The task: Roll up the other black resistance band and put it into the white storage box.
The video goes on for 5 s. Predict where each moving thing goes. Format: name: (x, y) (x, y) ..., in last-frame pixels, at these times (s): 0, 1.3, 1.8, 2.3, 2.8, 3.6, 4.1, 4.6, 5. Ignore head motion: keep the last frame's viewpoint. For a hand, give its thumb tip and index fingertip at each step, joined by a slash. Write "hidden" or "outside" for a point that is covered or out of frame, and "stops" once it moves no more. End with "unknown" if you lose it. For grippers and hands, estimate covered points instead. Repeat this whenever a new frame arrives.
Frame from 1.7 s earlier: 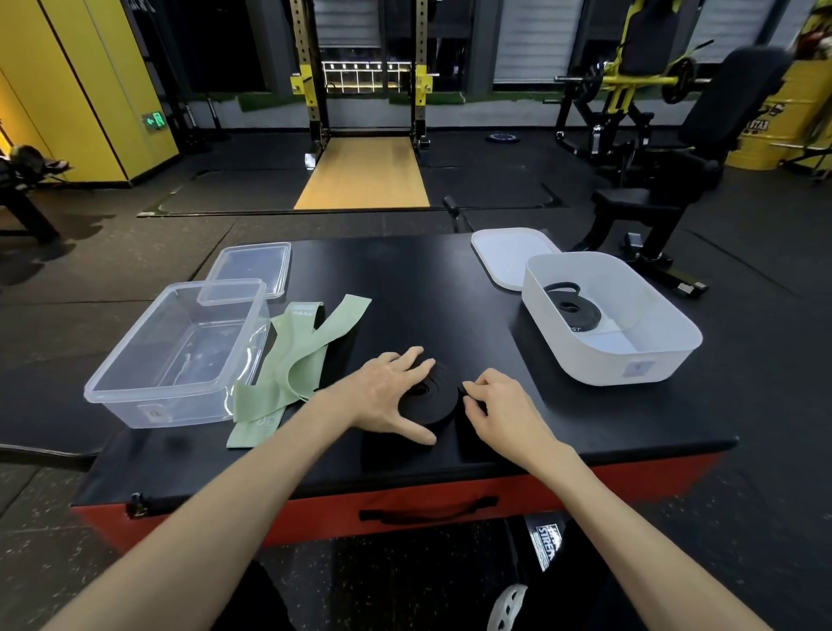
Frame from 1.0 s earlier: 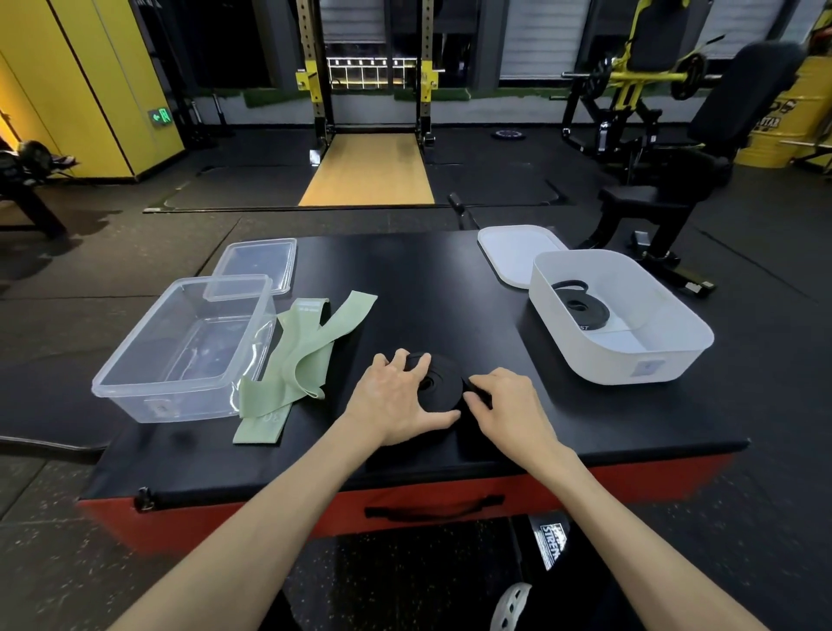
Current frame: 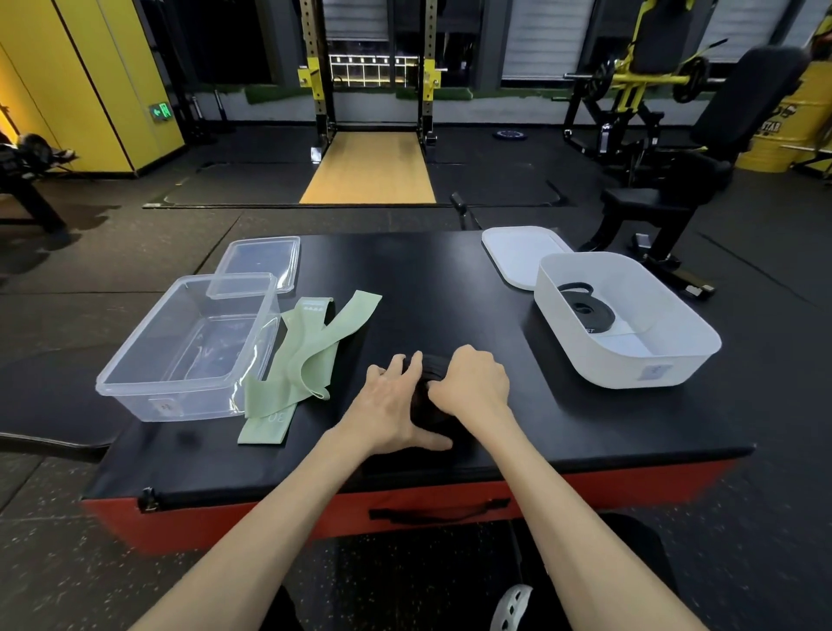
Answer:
rolled black resistance band: (433, 393) (423, 394) (523, 350) (642, 299) (625, 340) (629, 349) (630, 351) (629, 356) (622, 354)
left hand: (455, 441)/(420, 351) (430, 396)/(411, 364) (452, 357)/(453, 358) (491, 359)/(477, 343) (488, 355)/(480, 334) (489, 356)/(481, 335) (488, 354)/(481, 335) (501, 343)/(487, 329) (574, 297)/(577, 280)
right hand: (438, 380)/(456, 373) (419, 390)/(430, 358) (523, 348)/(547, 329) (639, 297)/(661, 283) (623, 341)/(637, 331) (627, 348)/(640, 330) (621, 352)/(607, 332) (624, 355)/(614, 341) (615, 356)/(604, 344)

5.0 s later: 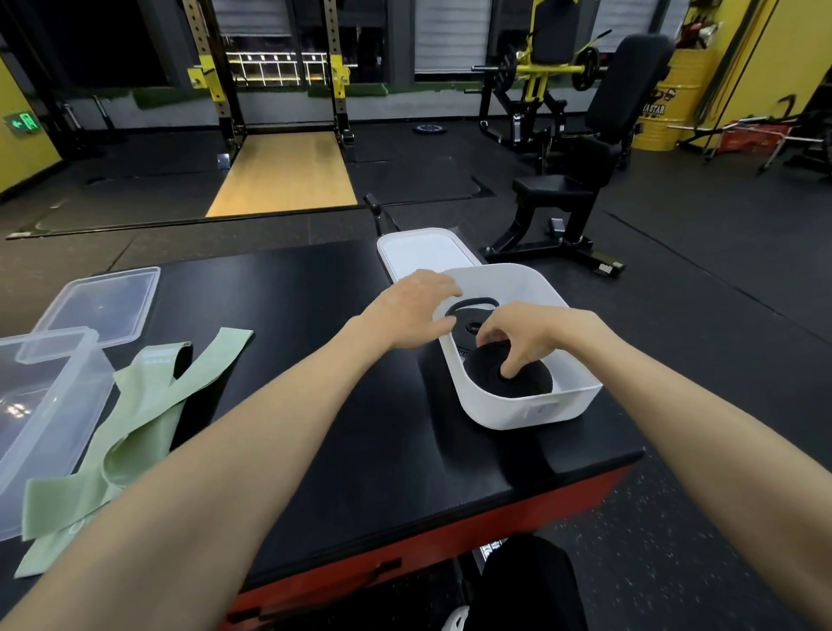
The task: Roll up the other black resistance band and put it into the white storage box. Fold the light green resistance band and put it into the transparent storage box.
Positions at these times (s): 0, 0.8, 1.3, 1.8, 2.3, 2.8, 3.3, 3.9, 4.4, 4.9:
light green resistance band: (166, 398) (166, 398) (166, 398) (166, 398) (166, 398) (173, 395) (168, 391) (183, 410) (185, 359) (181, 346)
tangled light green resistance bands: (96, 468) (96, 468) (96, 468) (96, 468) (96, 468) (115, 438) (114, 457) (110, 428) (144, 431) (166, 403)
left hand: (453, 314)/(457, 293) (470, 355)/(481, 338) (393, 331)/(396, 322) (263, 424)/(254, 394) (145, 426)/(142, 392) (142, 456)/(123, 434) (144, 435)/(128, 412) (81, 468)/(120, 406) (101, 474)/(95, 400) (148, 417)/(130, 423)
right hand: (504, 371)/(492, 359) (513, 375)/(512, 356) (484, 321)/(493, 336) (325, 402)/(329, 364) (207, 425)/(198, 397) (181, 468)/(163, 447) (152, 422)/(155, 407) (196, 391)/(188, 369) (195, 331)/(170, 320) (183, 311)/(160, 298)

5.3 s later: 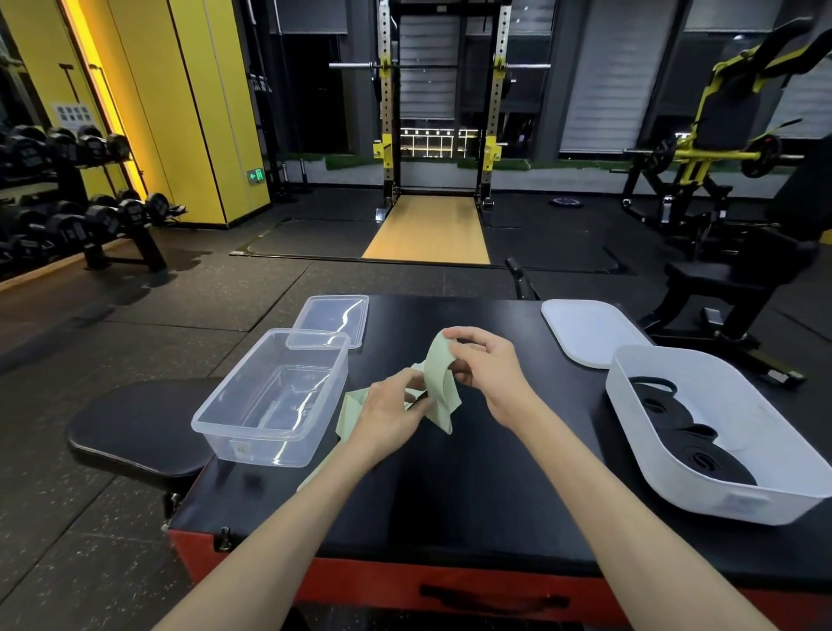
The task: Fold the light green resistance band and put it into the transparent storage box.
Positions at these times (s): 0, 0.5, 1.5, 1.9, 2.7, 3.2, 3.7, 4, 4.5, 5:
light green resistance band: (441, 377) (483, 385) (500, 423) (504, 436) (495, 422) stops
left hand: (432, 396)/(433, 382) (471, 399)/(474, 392) (485, 450)/(495, 433) (487, 472)/(496, 463) (498, 476)/(495, 465) (493, 495)/(496, 494) (494, 498)/(490, 495) (493, 485)/(489, 488) stops
right hand: (453, 347)/(441, 336) (498, 348)/(496, 330) (516, 400)/(519, 391) (494, 393)/(518, 387) (502, 384)/(505, 377) (513, 516)/(508, 505) (519, 497)/(509, 499) (517, 493)/(506, 499) (517, 494)/(509, 496) (513, 496)/(501, 492)

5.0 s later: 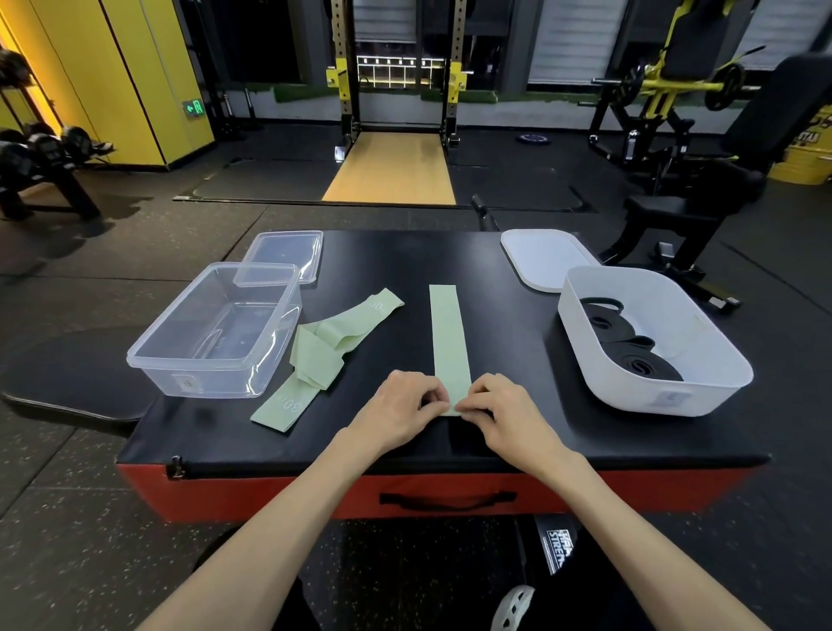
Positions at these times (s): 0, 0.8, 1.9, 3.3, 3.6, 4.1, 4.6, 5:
right hand: (465, 409)/(454, 407) (476, 414)/(469, 418) (469, 399)/(455, 399) (466, 408)/(464, 397) (472, 404)/(466, 401) (471, 409)/(461, 407) (468, 405)/(457, 398) (469, 411)/(465, 402)

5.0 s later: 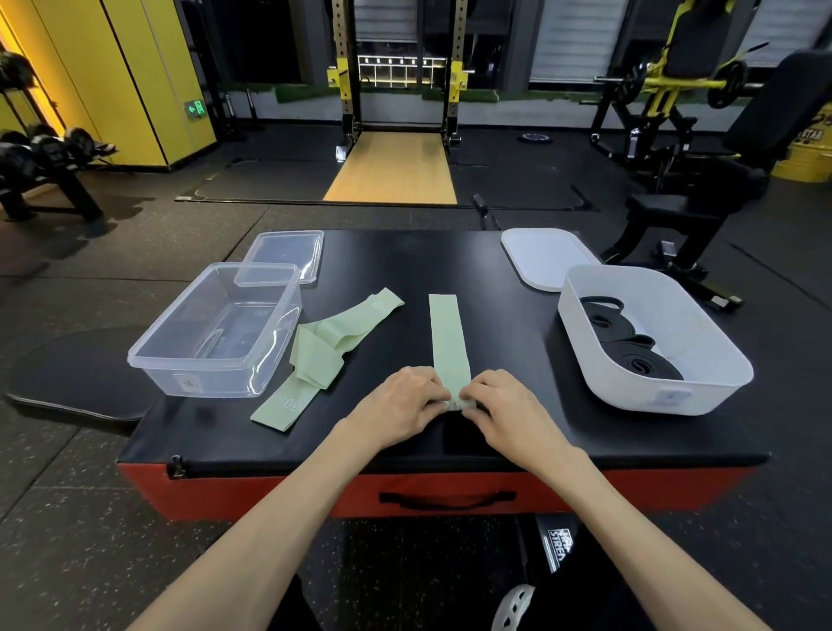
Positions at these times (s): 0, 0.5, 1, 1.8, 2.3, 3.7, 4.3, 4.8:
right hand: (468, 410)/(464, 401) (466, 403)/(468, 409) (465, 404)/(461, 389) (465, 394)/(458, 391) (469, 396)/(464, 393) (469, 399)/(461, 403) (467, 407)/(462, 402) (465, 391)/(460, 390)

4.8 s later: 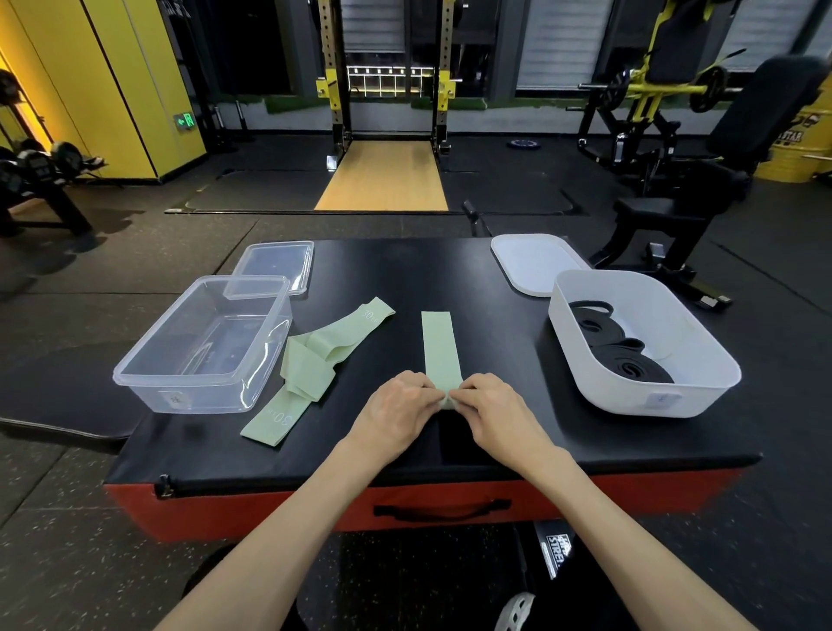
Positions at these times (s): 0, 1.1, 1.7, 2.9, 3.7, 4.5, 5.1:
left hand: (440, 401)/(436, 407) (429, 392)/(431, 391) (432, 395)/(420, 398) (440, 406)/(442, 403) (434, 415)/(438, 402) (438, 404)/(441, 384) (438, 385)/(439, 376)

